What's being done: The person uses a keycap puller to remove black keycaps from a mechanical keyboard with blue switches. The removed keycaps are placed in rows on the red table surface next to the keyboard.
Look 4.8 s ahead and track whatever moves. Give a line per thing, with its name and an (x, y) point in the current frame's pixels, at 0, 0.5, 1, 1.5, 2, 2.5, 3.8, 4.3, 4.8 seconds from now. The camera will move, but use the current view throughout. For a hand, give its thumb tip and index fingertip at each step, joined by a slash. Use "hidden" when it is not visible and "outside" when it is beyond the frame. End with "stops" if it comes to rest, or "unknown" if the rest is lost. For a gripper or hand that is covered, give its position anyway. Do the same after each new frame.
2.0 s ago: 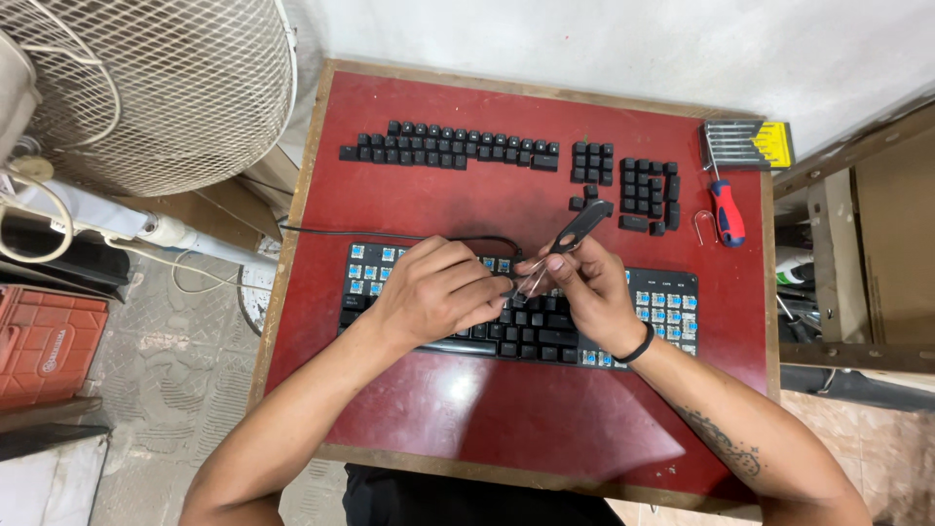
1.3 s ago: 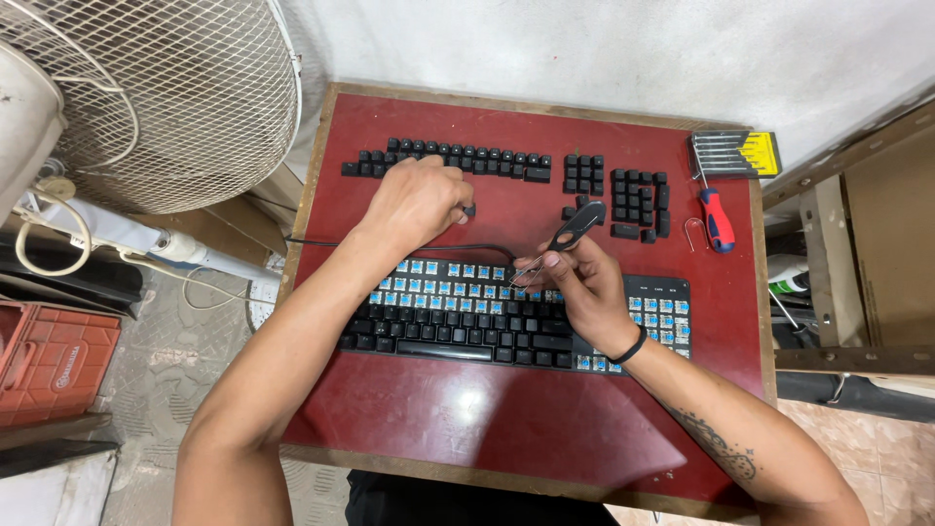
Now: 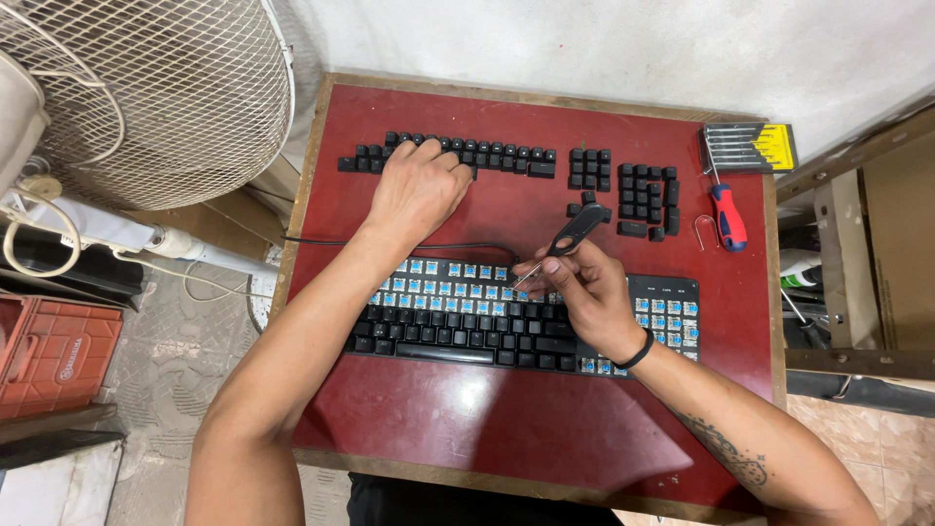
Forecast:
black wire keycap puller: (570, 237) (568, 236) (547, 282) (520, 304) (555, 276) (590, 238) (595, 243) (615, 228) (617, 219)
black keycap: (516, 310) (516, 310) (517, 308) (518, 305) (519, 303) (532, 288) (534, 283) (550, 268) (552, 259)
blue keyboard switch: hidden hidden hidden hidden hidden (522, 292) (523, 292) (526, 282) (505, 312)
left hand: (467, 173)/(454, 182) (468, 256)/(469, 245) (473, 295)/(472, 277) (475, 295)/(472, 278) (476, 294)/(474, 279) (530, 291)/(514, 281) (528, 283)/(516, 283) (522, 281)/(517, 275) (497, 315)/(509, 305)
right hand: (547, 261)/(537, 258) (551, 256)/(543, 247) (534, 291)/(530, 272) (509, 306)/(503, 300) (541, 286)/(535, 284) (568, 255)/(570, 244) (575, 255)/(571, 249) (594, 240)/(590, 235) (597, 231)/(591, 226)

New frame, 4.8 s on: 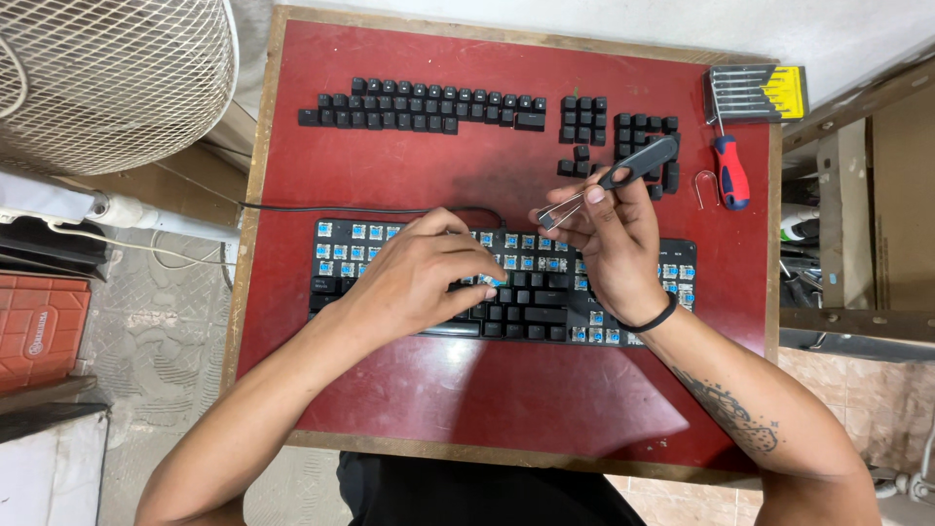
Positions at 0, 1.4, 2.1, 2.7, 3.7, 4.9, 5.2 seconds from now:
black wire keycap puller: (618, 175) (594, 184) (605, 181) (600, 183) (599, 184) (629, 199) (583, 204)
black keycap: (545, 219) (529, 240) (497, 218) (463, 171) hidden (461, 128) (461, 128)
left hand: (486, 283)/(499, 273) (513, 235)/(516, 218) (493, 206)/(475, 212) (461, 184)/(447, 163) (468, 122)/(449, 130) (494, 278)/(493, 261) (471, 274)/(470, 256)
right hand: (595, 189)/(589, 183) (572, 203)/(566, 198) (584, 196)/(575, 191) (578, 198)/(572, 192) (576, 199)/(569, 193) (602, 219)/(587, 206) (562, 224)/(547, 212)

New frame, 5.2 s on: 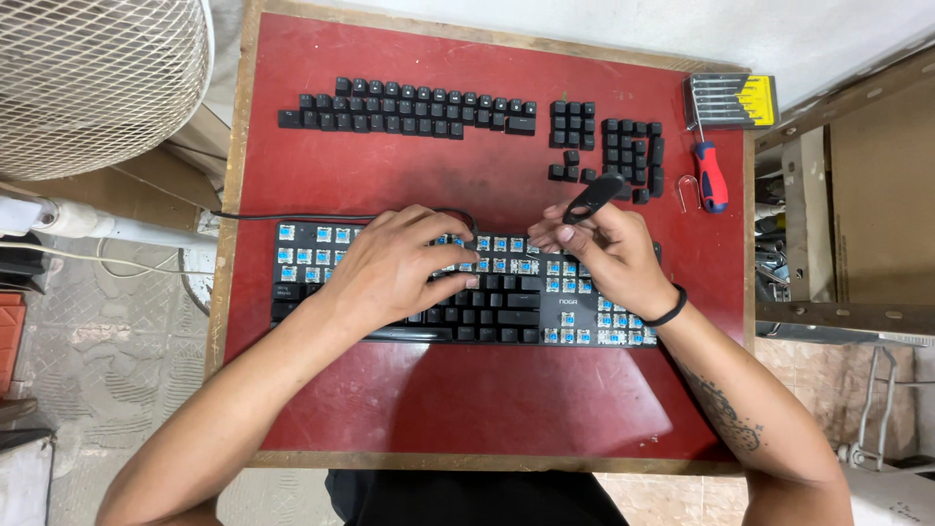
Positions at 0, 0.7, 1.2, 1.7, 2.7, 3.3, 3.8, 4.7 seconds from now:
black wire keycap puller: (581, 209) (507, 282) (549, 244) (562, 210) (576, 196) (570, 201) stops
black keycap: (492, 282) (499, 277) (504, 274) (512, 269) (468, 161) (470, 172) (474, 137) (478, 133)
left hand: (469, 280)/(467, 262) (465, 284)/(461, 267) (469, 283)/(463, 264) (506, 272)/(498, 264) (459, 171)/(455, 156) (468, 178)/(460, 170) (469, 134)/(454, 142) (473, 131)/(459, 136)
right hand: (561, 229)/(545, 217) (492, 286)/(480, 284) (529, 256)/(516, 256) (545, 232)/(532, 229) (560, 216)/(545, 213) (552, 221)/(537, 217) stops

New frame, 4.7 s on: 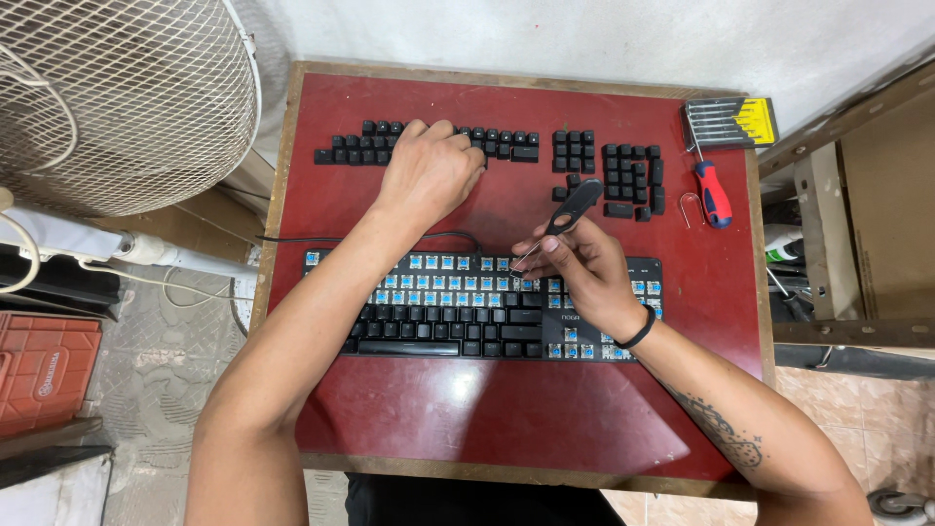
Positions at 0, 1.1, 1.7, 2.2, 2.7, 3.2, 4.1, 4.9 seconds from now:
black wire keycap puller: (562, 219) (563, 221) (526, 283) (518, 294) (521, 293) (571, 222) (591, 211) (582, 212)
black keycap: (511, 300) (511, 300) (511, 300) (516, 292) (521, 285) (526, 278) (491, 208) (495, 188)
left hand: (478, 162)/(466, 167) (459, 295)/(453, 280) (456, 292)/(449, 281) (457, 292)/(451, 281) (457, 291)/(452, 280) (494, 292)/(493, 273) (484, 200)/(473, 203) (490, 182)/(471, 185)
right hand: (546, 239)/(533, 236) (542, 245)/(539, 229) (511, 290)/(507, 283) (511, 294)/(503, 294) (517, 292)/(507, 295) (555, 241)/(545, 236) (578, 226)/(570, 213) (569, 229)/(561, 219)

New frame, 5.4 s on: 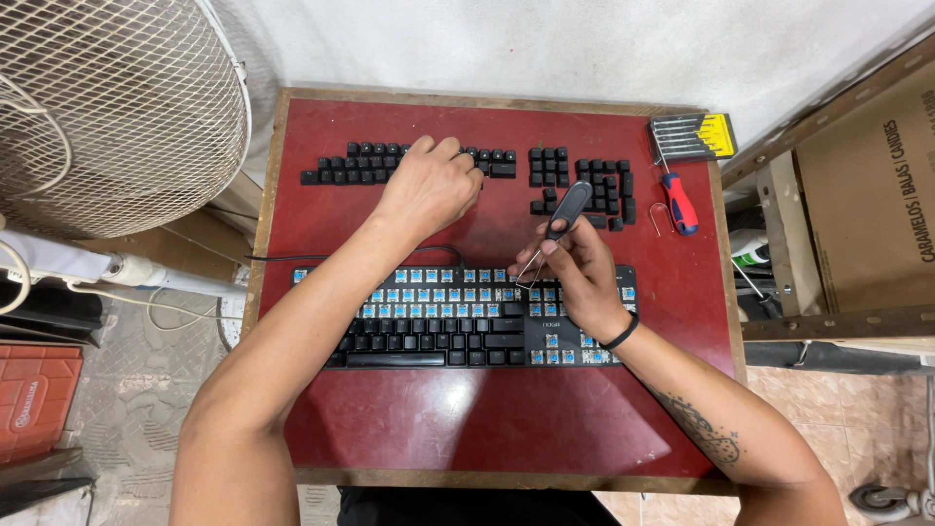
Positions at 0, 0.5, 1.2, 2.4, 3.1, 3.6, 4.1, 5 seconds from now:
black wire keycap puller: (560, 224) (557, 224) (533, 279) (517, 306) (550, 279) (585, 250) (588, 252) (593, 253)
black keycap: (513, 308) (513, 308) (513, 308) hidden hidden (559, 266) (562, 263) (565, 263)
left hand: (475, 179)/(461, 184) (474, 184)/(461, 180) (496, 329)/(493, 301) (498, 324)/(489, 299) (519, 306)/(525, 298) (503, 314)/(504, 306) (511, 321)/(507, 312) (517, 318)/(507, 312)
right hand: (547, 242)/(540, 232) (545, 241)/(536, 231) (544, 292)/(541, 278) (527, 319)/(525, 294) (525, 311)/(528, 293) (543, 275)/(543, 253) (542, 273)/(547, 251) (545, 273)/(552, 248)

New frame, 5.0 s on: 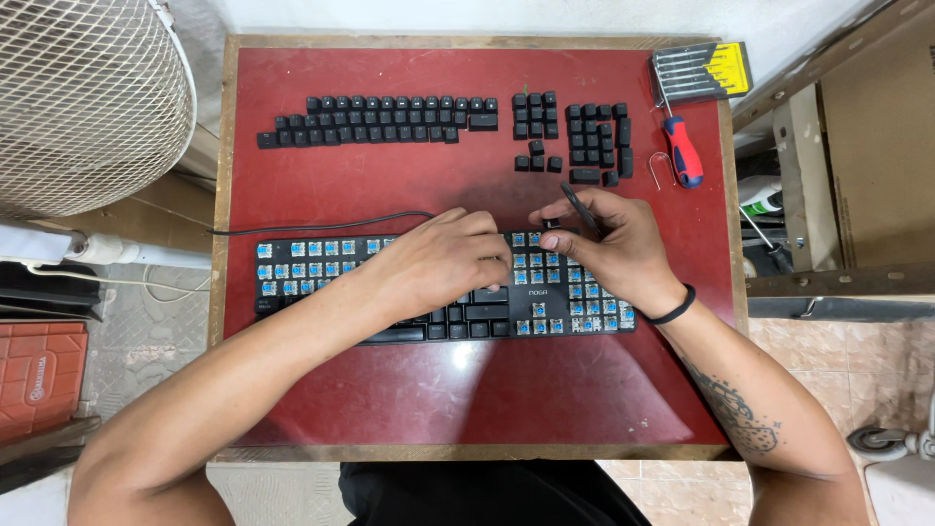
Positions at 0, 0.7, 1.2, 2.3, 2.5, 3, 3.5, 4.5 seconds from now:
black keycap: (552, 224) (552, 223) (552, 223) (553, 223) (552, 222) (553, 220) (553, 224) (472, 176)
left hand: (503, 285)/(492, 279) (497, 268)/(485, 281) (492, 266)/(489, 274) (492, 268)/(480, 284) (492, 278)/(482, 282) (503, 272)/(490, 276) (495, 278)/(493, 240) (458, 182)/(459, 179)
right hand: (529, 237)/(537, 208) (530, 237)/(538, 206) (529, 237)/(537, 206) (529, 237)/(537, 206) (528, 236)/(537, 205) (530, 238)/(539, 207) (529, 239)/(538, 207) (535, 234)/(551, 186)

